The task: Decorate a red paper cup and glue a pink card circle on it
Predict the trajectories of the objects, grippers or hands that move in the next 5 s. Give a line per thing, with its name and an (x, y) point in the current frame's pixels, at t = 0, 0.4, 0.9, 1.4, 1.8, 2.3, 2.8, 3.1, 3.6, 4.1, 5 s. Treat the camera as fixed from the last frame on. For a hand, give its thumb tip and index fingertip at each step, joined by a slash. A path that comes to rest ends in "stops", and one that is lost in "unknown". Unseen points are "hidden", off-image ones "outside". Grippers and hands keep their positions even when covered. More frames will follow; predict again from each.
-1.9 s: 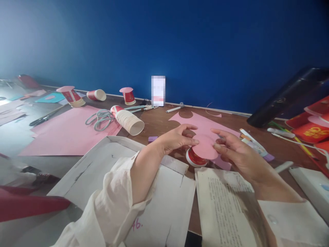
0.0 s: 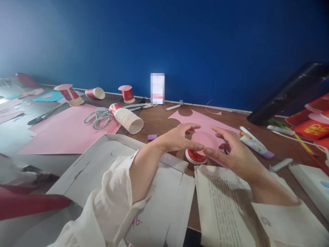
left hand: (203, 148)/(200, 126) (205, 148)/(200, 127) (205, 148)/(200, 129) (199, 135)/(198, 128) (198, 136)/(200, 130) (198, 134)/(199, 130) (200, 136)/(201, 129) (199, 136)/(200, 129) (197, 136)/(206, 136) (199, 136)/(206, 135) (208, 149)/(207, 137)

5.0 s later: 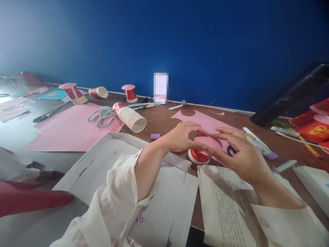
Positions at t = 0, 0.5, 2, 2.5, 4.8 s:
pink card circle: (208, 143) (209, 143) (192, 114) (191, 112) hidden
red paper cup: (199, 156) (200, 157) (195, 128) (194, 125) hidden
left hand: (212, 149)/(211, 137) (207, 161)/(201, 121) (202, 130)/(194, 123) (200, 126)/(192, 121) unknown

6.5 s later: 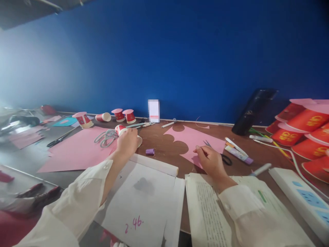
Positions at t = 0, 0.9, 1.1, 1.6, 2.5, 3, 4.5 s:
red paper cup: (120, 130) (129, 134) (149, 127) (198, 141) (222, 138) (203, 143) (209, 140)
pink card sheet with cutouts: (196, 143) (196, 143) (196, 143) (196, 143) (197, 147) (187, 144) (187, 146)
left hand: (136, 138)/(135, 135) (138, 134)/(137, 138) (147, 123)/(147, 122) (186, 147)/(187, 148) (179, 132)/(179, 132) (176, 139)/(175, 139) (192, 167)/(187, 169)
right hand: (197, 147)/(195, 153) (197, 146)/(194, 152) (197, 145)/(195, 151) (201, 140)/(197, 141) (212, 136)/(217, 136) (194, 146)/(202, 140) (199, 141)/(204, 141)

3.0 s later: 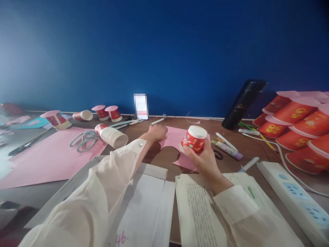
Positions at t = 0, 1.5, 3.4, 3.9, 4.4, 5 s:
red paper cup: (194, 141) (199, 138) (156, 131) (166, 140) (165, 140) (160, 138)
pink card sheet with cutouts: (177, 141) (174, 146) (174, 152) stops
white marker pen: (249, 165) (249, 165) hidden hidden hidden (195, 136)
left hand: (166, 137)/(165, 137) (183, 168)/(177, 170) (161, 134)/(152, 127) (170, 145)/(162, 138) (166, 136)/(158, 128) (159, 133)/(163, 136)
right hand: (184, 145)/(193, 137) (189, 140)/(195, 138) unknown

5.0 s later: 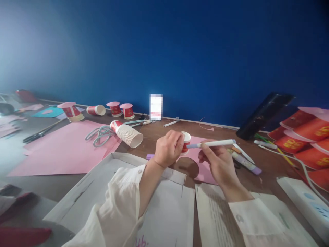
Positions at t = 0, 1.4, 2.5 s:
white marker pen: (213, 143) (211, 145) (224, 145)
left hand: (183, 137)/(183, 140) (203, 154)/(188, 152) (161, 134)/(158, 138)
right hand: (203, 144)/(202, 144) (207, 142)/(209, 152) (214, 141)/(217, 150)

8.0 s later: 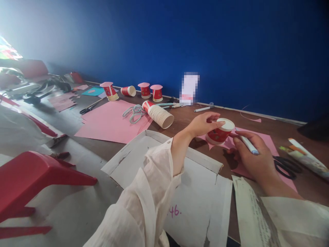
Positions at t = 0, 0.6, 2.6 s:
white marker pen: (248, 143) (249, 144) (266, 149)
left hand: (225, 123)/(220, 116) (228, 118)/(223, 113) (230, 127)/(227, 118)
right hand: (233, 138)/(235, 133) (234, 138)/(236, 132) (252, 140)/(242, 140)

